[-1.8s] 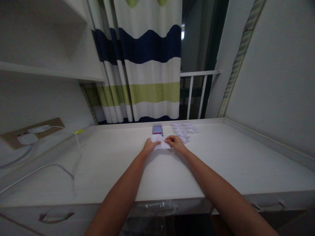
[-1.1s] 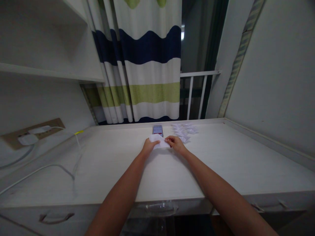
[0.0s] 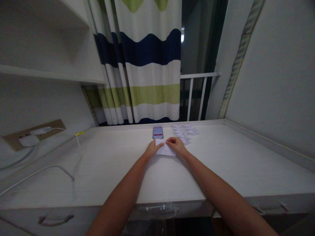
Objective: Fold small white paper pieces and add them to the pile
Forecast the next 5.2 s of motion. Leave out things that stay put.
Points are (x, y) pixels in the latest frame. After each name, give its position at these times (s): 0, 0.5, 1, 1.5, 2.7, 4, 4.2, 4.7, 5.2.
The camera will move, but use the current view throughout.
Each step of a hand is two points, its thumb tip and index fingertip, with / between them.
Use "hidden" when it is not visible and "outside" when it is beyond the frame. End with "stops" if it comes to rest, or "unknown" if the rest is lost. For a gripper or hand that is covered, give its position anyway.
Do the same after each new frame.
left hand: (164, 145)/(164, 142) (164, 141)/(166, 140) (161, 138)/(167, 140) (166, 146)/(166, 149) (166, 151)/(166, 152) (167, 150)/(164, 145) (167, 150)/(164, 142) (168, 150)/(164, 139) (167, 149)/(164, 138)

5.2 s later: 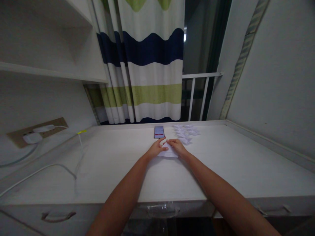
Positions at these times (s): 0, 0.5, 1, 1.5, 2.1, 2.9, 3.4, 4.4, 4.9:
folded white paper: (168, 152) (168, 152) (167, 150) (168, 149) (168, 148) (167, 146) (163, 141) (164, 143) (165, 145)
left hand: (169, 149)/(165, 138) (169, 149)/(167, 141) (167, 144)/(166, 151) (168, 145)/(166, 151) (167, 145)/(166, 150) (166, 148)/(168, 146) (161, 141)/(162, 139) (163, 143)/(164, 141) (163, 141)/(165, 143)
right hand: (166, 141)/(163, 144) (164, 144)/(165, 148) (166, 142)/(167, 147) (167, 142)/(169, 146) (169, 140)/(171, 144) (167, 140)/(166, 143) (168, 142)/(166, 137) (168, 146)/(166, 140) (167, 142)/(166, 144)

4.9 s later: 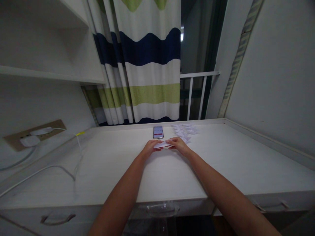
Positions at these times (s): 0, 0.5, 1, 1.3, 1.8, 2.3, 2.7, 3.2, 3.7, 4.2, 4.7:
left hand: (162, 141)/(164, 142) (162, 140)/(164, 141) (160, 138)/(162, 141) (160, 138)/(161, 140) (159, 136)/(158, 139) (163, 140)/(163, 139) (163, 142)/(163, 141) (163, 141)/(161, 134) (164, 143)/(163, 139) stops
right hand: (166, 141)/(165, 143) (167, 139)/(167, 140) (167, 139)/(168, 140) (167, 138)/(168, 141) (167, 138)/(168, 141) (166, 138)/(168, 141) (166, 140)/(167, 140) (166, 140)/(169, 138) (165, 142)/(167, 138) stops

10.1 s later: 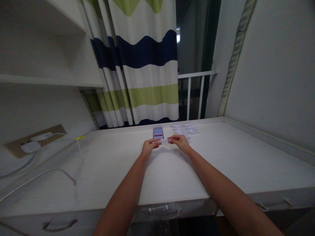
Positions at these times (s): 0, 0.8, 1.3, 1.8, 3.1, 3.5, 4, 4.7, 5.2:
folded white paper: (164, 142) (164, 145) (165, 146) (165, 148) (165, 149) (164, 147) (163, 145) (163, 141) (165, 143)
left hand: (161, 142)/(161, 140) (162, 144)/(161, 142) (162, 143)/(162, 144) (163, 145)/(163, 145) (163, 145)/(163, 146) (162, 143)/(162, 144) (157, 139)/(158, 140) (156, 138)/(157, 139) (162, 143)/(162, 145)
right hand: (168, 141)/(167, 139) (169, 142)/(167, 142) (168, 140)/(169, 143) (167, 145)/(167, 146) (166, 145)/(166, 146) (167, 143)/(166, 145) (168, 141)/(169, 143) (171, 138)/(171, 141) (170, 137)/(170, 138)

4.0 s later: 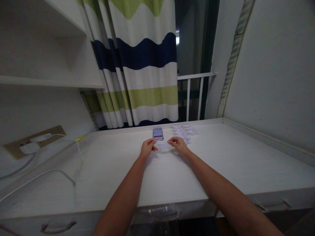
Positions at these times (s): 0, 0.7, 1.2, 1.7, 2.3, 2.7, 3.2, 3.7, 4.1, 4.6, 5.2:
folded white paper: (163, 146) (163, 142) (165, 144) (165, 144) (164, 147) (165, 148) (167, 148) (168, 149) (165, 149) (165, 146) (164, 145)
left hand: (157, 140)/(157, 141) (155, 139)/(156, 140) (162, 144)/(161, 146) (165, 149)/(163, 148) (166, 150)/(163, 146) (164, 147)/(161, 144) (167, 151)/(164, 144) (170, 151)/(166, 145) (165, 148)/(163, 143) (163, 146)/(165, 142) (163, 144)/(164, 139)
right hand: (168, 141)/(169, 144) (170, 139)/(170, 142) (170, 138)/(170, 139) (168, 138)/(168, 138) (164, 146)/(163, 135) (166, 146)/(164, 136) (167, 147)/(165, 137) (168, 148)/(167, 145) (166, 147)/(164, 144) (168, 145)/(165, 142) (167, 143)/(164, 139)

